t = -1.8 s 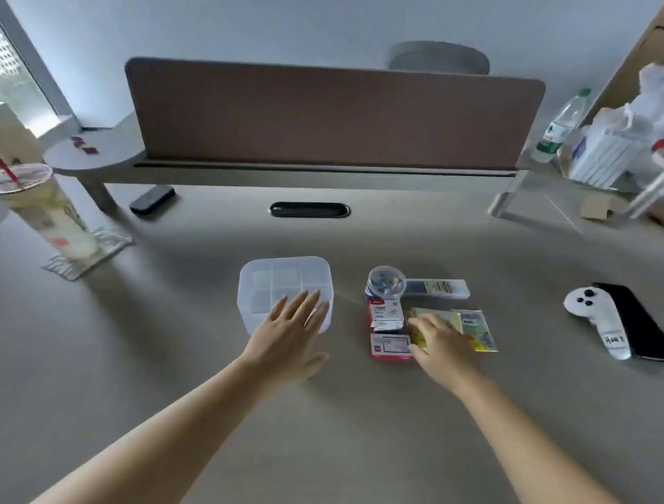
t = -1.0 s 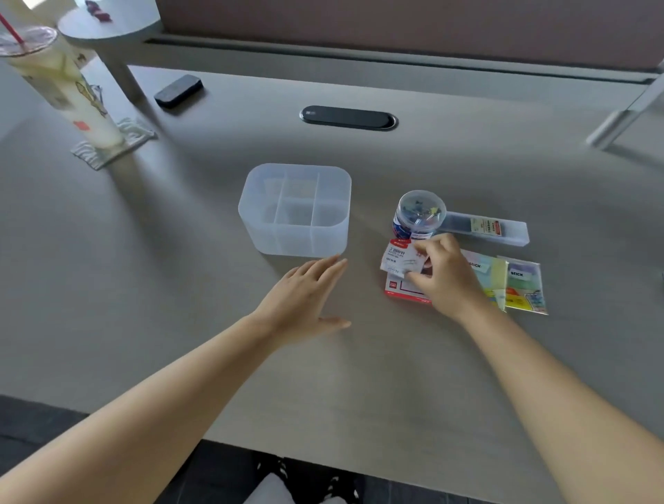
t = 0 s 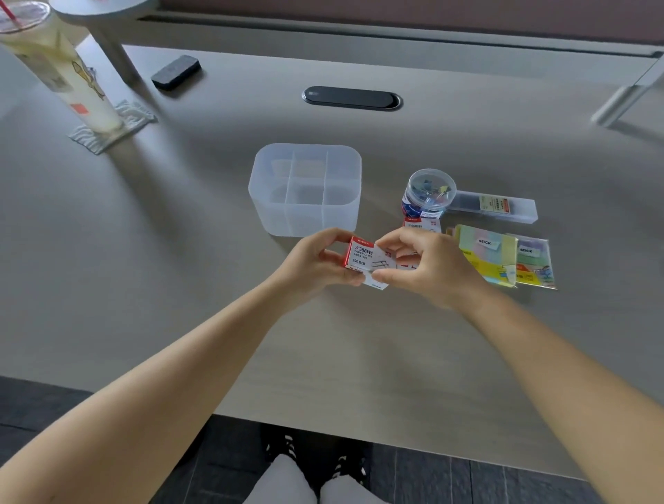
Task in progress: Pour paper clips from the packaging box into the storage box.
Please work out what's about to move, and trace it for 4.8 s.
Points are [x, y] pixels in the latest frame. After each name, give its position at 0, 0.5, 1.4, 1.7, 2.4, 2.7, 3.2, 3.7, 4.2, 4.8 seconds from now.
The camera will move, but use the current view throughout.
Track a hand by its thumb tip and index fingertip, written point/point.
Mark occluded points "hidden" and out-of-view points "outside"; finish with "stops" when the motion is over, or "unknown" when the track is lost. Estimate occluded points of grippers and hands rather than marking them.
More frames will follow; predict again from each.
small red and white paper clip box: [368, 261] [326, 254] [273, 290] [272, 278] [261, 177] [265, 155] [267, 158] stops
left hand: [357, 285]/[364, 248] [320, 272]/[324, 240] [269, 294]/[266, 278] [269, 287]/[267, 246] [258, 191]/[260, 152] [260, 168]/[263, 137] [265, 175]/[258, 142] [261, 171]/[247, 143] [266, 176]/[257, 149] [261, 176]/[252, 153]
right hand: [367, 270]/[368, 244] [330, 252]/[320, 232] [288, 274]/[275, 279] [271, 269]/[269, 268] [270, 163]/[250, 157] [289, 145]/[262, 150] [279, 162]/[266, 150] [281, 170]/[271, 160] [278, 175]/[270, 162] [278, 185]/[270, 170]

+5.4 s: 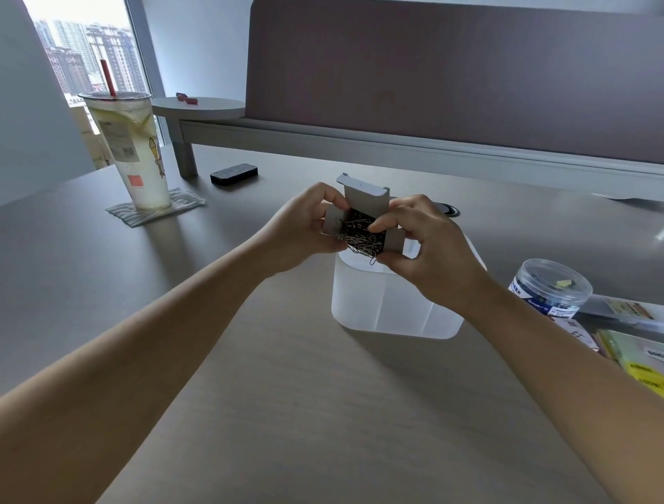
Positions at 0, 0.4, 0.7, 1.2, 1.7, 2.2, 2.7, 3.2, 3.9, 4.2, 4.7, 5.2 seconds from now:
small red and white paper clip box: [362, 225] [365, 224] [364, 224] [361, 226] [361, 225] [362, 224] [356, 226] [358, 226] [352, 242] [288, 312] [231, 314] [227, 323]
left hand: [343, 248]/[346, 211] [350, 249]/[352, 211] [343, 250]/[350, 212] [336, 238]/[348, 211] [335, 242]/[347, 214] [329, 240]/[346, 215] [334, 241]/[338, 221] [333, 247]/[337, 212] [340, 274]/[320, 231] [289, 335]/[261, 289] [241, 340]/[202, 272] [446, 437]/[426, 342]
right hand: [377, 254]/[365, 225] [385, 252]/[366, 223] [383, 256]/[366, 227] [384, 255]/[365, 228] [383, 258]/[367, 229] [385, 260]/[368, 234] [384, 254]/[363, 239] [388, 255]/[368, 238] [377, 263]/[367, 208] [349, 324]/[348, 265] [362, 405]/[358, 349] [526, 423]/[519, 377]

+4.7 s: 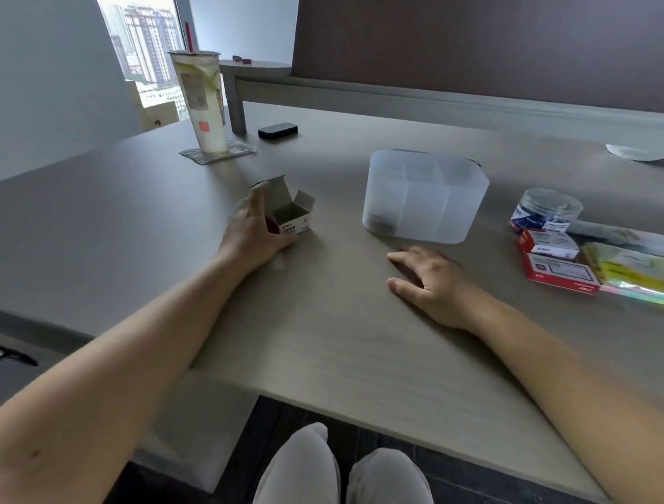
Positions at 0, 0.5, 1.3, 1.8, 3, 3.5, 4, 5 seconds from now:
small red and white paper clip box: [549, 244] [549, 244] [544, 242] [506, 234] [401, 240] [406, 241] [404, 234] [384, 197]
left hand: [295, 233]/[266, 182] [446, 292]/[436, 234] [474, 298]/[453, 256] [459, 278]/[445, 224] [395, 249]/[401, 219] [394, 248]/[401, 225] [388, 239]/[398, 224] [372, 186]/[384, 162]
right hand: [384, 274]/[382, 243] [507, 285]/[507, 260] [545, 248]/[548, 230] [504, 245]/[522, 214] [413, 246]/[405, 223] [430, 223]/[434, 214] [433, 215]/[414, 215] [400, 182]/[392, 157]

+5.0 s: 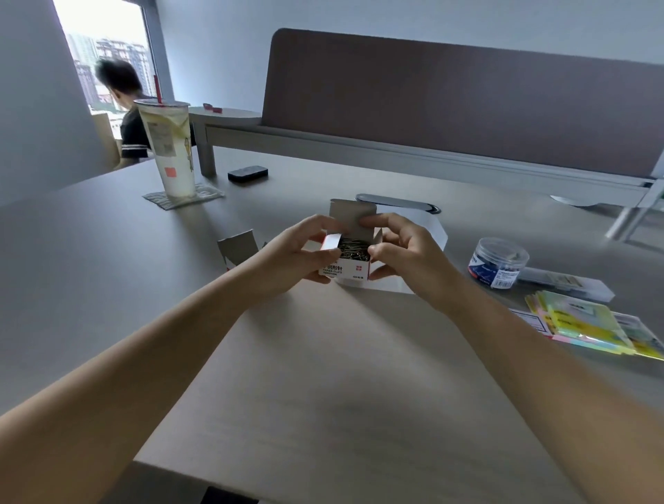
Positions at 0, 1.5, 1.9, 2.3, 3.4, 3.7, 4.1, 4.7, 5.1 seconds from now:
small red and white paper clip box: [349, 257] [361, 200] [359, 204] stops
left hand: [337, 246]/[348, 225] [350, 215]/[344, 182] [350, 221]/[349, 189] [347, 223]/[345, 193] [345, 226]/[349, 193] [346, 226]/[350, 194] [342, 221]/[346, 200] [341, 222]/[347, 197] [341, 222]/[348, 193]
right hand: [364, 242]/[356, 219] [366, 215]/[360, 188] [364, 222]/[358, 194] [367, 225]/[358, 196] [367, 226]/[358, 198] [370, 228]/[361, 200] [372, 228]/[361, 199] [370, 229]/[357, 199] [369, 228]/[355, 195]

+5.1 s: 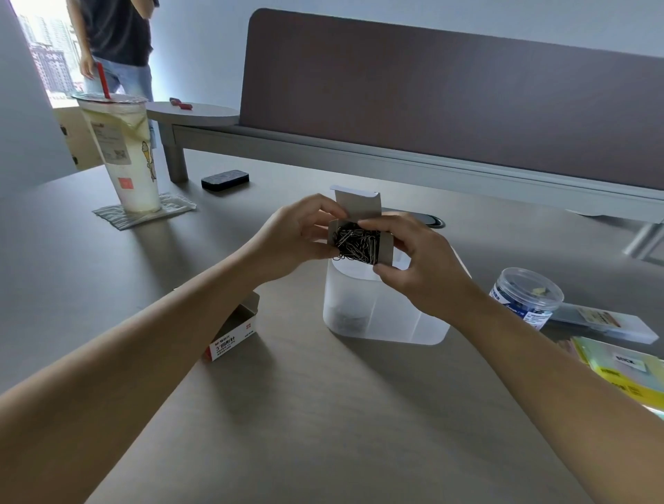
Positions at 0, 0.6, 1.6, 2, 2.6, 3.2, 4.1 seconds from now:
right hand: [373, 265]/[354, 224] [374, 268]/[352, 226] [379, 265]/[355, 226] [380, 267]/[353, 230] [386, 258]/[353, 219] [382, 262]/[350, 220] [384, 245]/[359, 220]

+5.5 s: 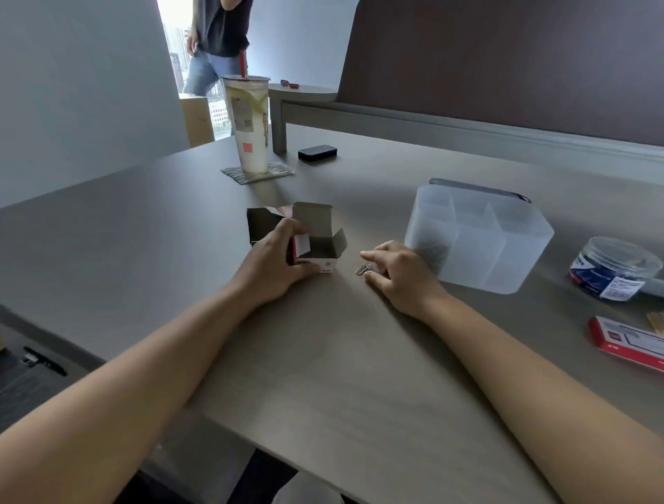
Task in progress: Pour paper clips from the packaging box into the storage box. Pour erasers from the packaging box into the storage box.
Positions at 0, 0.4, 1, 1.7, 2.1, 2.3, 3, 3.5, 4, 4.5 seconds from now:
flat red and white stationery box: [631, 343] [631, 343] [631, 343] [622, 343] [617, 343] [585, 337] [535, 305] [529, 299] [526, 297] [529, 314]
loose metal paper clips: [364, 269] [365, 267] [445, 210] hidden hidden hidden hidden hidden hidden hidden
left hand: [320, 263]/[305, 225] [318, 263]/[303, 220] [392, 297]/[385, 251] [474, 350]/[469, 290] [529, 370]/[498, 300] [521, 344]/[513, 280] [505, 323]/[524, 287] [505, 317]/[515, 284] [489, 310]/[498, 283] [490, 319]/[499, 291]
right hand: [363, 265]/[359, 244] [368, 262]/[368, 263] [453, 203]/[444, 201] [563, 349]/[555, 314] [600, 344]/[613, 305] [560, 347]/[581, 298] [537, 328]/[584, 313] [543, 321]/[577, 316] [549, 315]/[549, 288] [519, 334]/[525, 286]

